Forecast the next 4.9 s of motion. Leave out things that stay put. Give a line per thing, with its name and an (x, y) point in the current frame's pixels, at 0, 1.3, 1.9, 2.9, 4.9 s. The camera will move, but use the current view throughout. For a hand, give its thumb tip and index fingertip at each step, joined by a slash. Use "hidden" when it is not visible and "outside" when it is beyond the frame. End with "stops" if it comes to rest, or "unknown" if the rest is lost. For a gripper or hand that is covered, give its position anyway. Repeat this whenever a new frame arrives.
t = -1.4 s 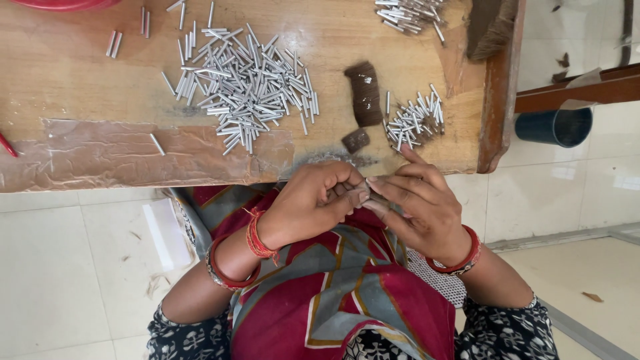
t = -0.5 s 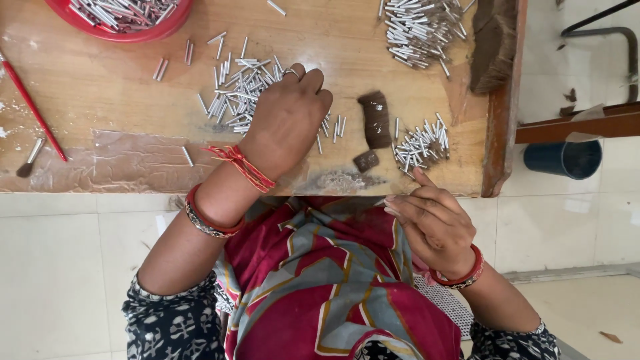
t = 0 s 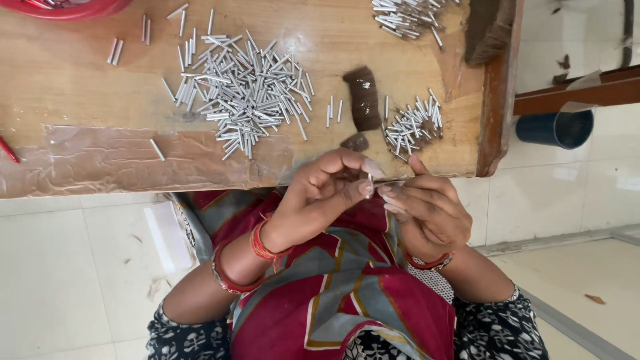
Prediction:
silver metal ferrule tube: (370, 180) (371, 192) (377, 197) (383, 190) (403, 90)
thin tuft of brown bristles: (383, 182) (375, 193) hidden hidden hidden
left hand: (369, 193)/(372, 177) (358, 189)/(356, 177) (362, 195)/(358, 184) (363, 188)/(360, 181) (367, 126)/(361, 106)

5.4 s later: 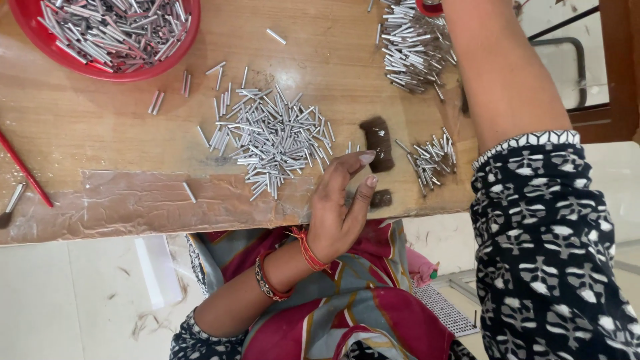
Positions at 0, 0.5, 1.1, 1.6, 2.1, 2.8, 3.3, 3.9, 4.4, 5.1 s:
small brown bristle bundle: (380, 198) (380, 198) (380, 198) (374, 207) (372, 203) (368, 192) (366, 187) stops
silver metal ferrule tube: (338, 158) (338, 158) (338, 158) (338, 158) (338, 158) (338, 158) (338, 158) (338, 158) (354, 190) (378, 238)
thin tuft of brown bristles: hidden hidden hidden hidden hidden (363, 215) (362, 228) (372, 229) (383, 229) (384, 231)
left hand: (371, 178)/(367, 159) (360, 179)/(358, 157) (366, 206)/(356, 165) (360, 198)/(365, 186) (365, 204)/(365, 190) (361, 194)/(350, 188) (358, 234)/(350, 223) (368, 241)/(368, 240) (344, 165)/(340, 158) (371, 236)/(370, 220)

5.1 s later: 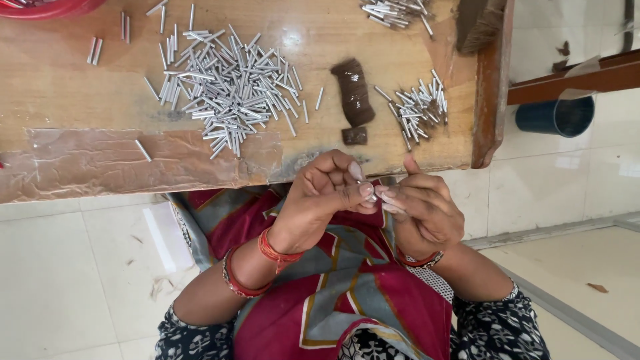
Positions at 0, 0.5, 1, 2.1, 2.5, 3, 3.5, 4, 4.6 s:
small brown bristle bundle: (354, 136) (354, 136) (354, 136) (354, 136) (354, 136) (358, 156) (360, 151) (360, 149) (354, 143)
silver metal ferrule tube: (364, 188) (375, 198) (369, 187) (374, 201) (384, 160) hidden hidden hidden hidden
thin tuft of brown bristles: (376, 184) (380, 197) (374, 188) hidden hidden hidden hidden hidden hidden
left hand: (360, 189)/(361, 173) (361, 194)/(362, 184) (356, 185)/(353, 175) (360, 197)/(355, 190) (361, 163)/(358, 154) (353, 158)/(356, 150) (357, 157)/(358, 140) (358, 152)/(359, 134) (342, 177)/(335, 166)
right hand: (387, 197)/(388, 189) (385, 201)/(387, 193) (385, 195)/(379, 182) (385, 208)/(379, 192) (396, 168)/(394, 158) (394, 175)/(368, 165) (376, 176)/(368, 167) (375, 181)/(373, 173) (368, 188)/(367, 179)

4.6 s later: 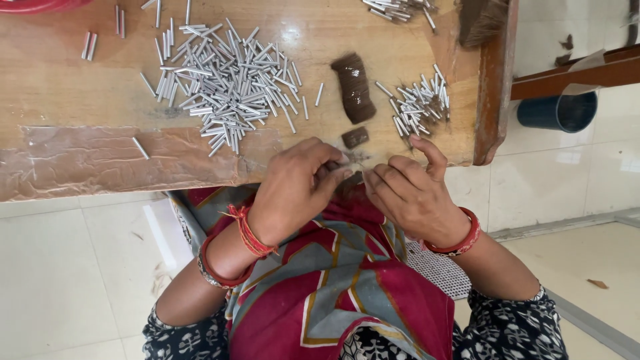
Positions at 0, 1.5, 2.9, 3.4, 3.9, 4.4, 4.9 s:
small brown bristle bundle: (355, 137) (355, 137) (355, 137) (355, 137) (355, 137) (355, 140) (362, 156)
silver metal ferrule tube: (319, 94) (351, 117) (371, 185) (373, 191) (377, 200) hidden hidden
thin tuft of brown bristles: (357, 175) (382, 176) (376, 184) hidden hidden hidden hidden
left hand: (343, 173)/(336, 162) (332, 128)/(338, 112) (357, 182)/(354, 168) (359, 190)/(353, 176) (362, 197)/(357, 188) (357, 148)/(357, 136) (358, 151)/(362, 139)
right hand: (370, 184)/(369, 174) (395, 187)/(391, 177) (385, 194)/(381, 180) (386, 203)/(383, 180) (388, 207)/(381, 191) (403, 159)/(395, 142) (391, 171)/(373, 164)

